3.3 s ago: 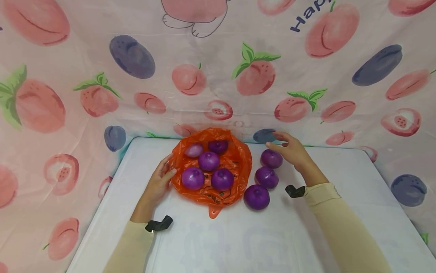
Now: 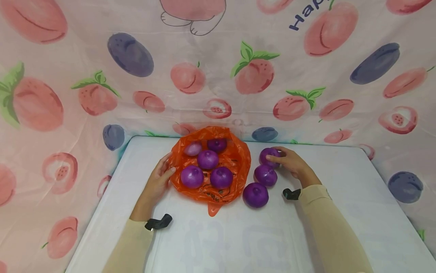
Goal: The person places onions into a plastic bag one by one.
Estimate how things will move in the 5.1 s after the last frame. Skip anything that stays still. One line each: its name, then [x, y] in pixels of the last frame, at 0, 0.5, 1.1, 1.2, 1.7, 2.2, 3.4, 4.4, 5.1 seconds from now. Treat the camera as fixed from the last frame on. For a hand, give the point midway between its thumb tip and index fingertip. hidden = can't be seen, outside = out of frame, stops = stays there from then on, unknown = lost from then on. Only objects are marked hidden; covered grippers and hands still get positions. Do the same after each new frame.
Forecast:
purple onion: [270, 158] [269, 157] [265, 148] [264, 146] [246, 138] [220, 138] [195, 152] [192, 162] [192, 162]
right hand: [270, 152] [270, 151] [266, 142] [264, 140] [246, 131] [219, 131] [195, 146] [192, 156] [193, 155]

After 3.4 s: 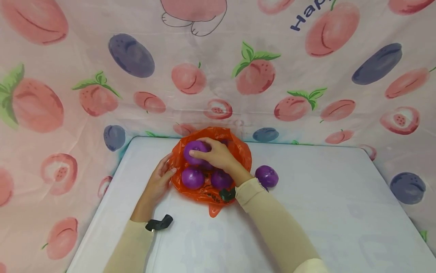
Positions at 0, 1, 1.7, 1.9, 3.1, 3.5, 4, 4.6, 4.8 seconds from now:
purple onion: [196, 152] [192, 163] stops
right hand: [195, 146] [193, 156] [194, 156] [196, 150] [243, 131] [255, 135] [264, 148] [269, 159] [269, 161]

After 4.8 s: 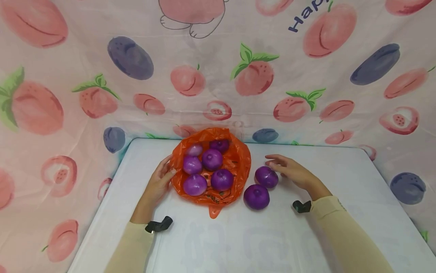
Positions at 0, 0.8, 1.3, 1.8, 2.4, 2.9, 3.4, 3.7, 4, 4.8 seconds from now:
purple onion: [266, 177] [266, 177] [266, 177] [266, 177] [266, 176] [267, 174] [265, 167] [260, 163] [249, 162] [212, 164]
right hand: [268, 162] [267, 171] [267, 172] [267, 173] [268, 172] [268, 169] [265, 162] [260, 158] [249, 156] [214, 156]

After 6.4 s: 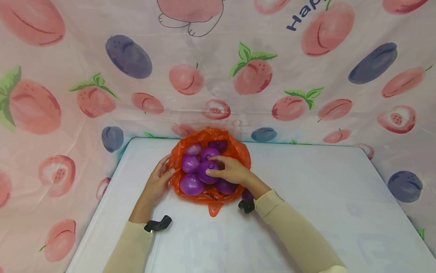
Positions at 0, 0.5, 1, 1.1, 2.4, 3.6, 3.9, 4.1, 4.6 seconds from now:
purple onion: [247, 196] [247, 196] [247, 196] [247, 196] [247, 196] [247, 196] [247, 196] [255, 203] [255, 205]
right hand: [208, 165] [208, 168] [208, 170] [209, 170] [226, 150] [257, 175] [258, 185] [257, 189] [255, 196]

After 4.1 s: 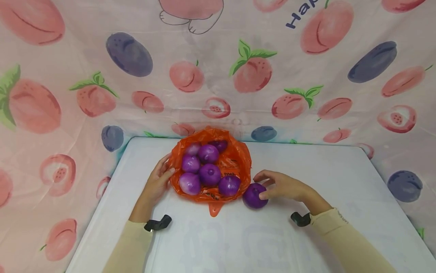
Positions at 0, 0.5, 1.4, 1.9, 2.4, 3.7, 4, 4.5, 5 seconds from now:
purple onion: [255, 196] [255, 197] [257, 192] [258, 178] [241, 169] [219, 155] [221, 152] [222, 153] [225, 157]
right hand: [257, 188] [255, 195] [257, 190] [260, 179] [245, 168] [220, 152] [222, 151] [223, 152] [226, 154]

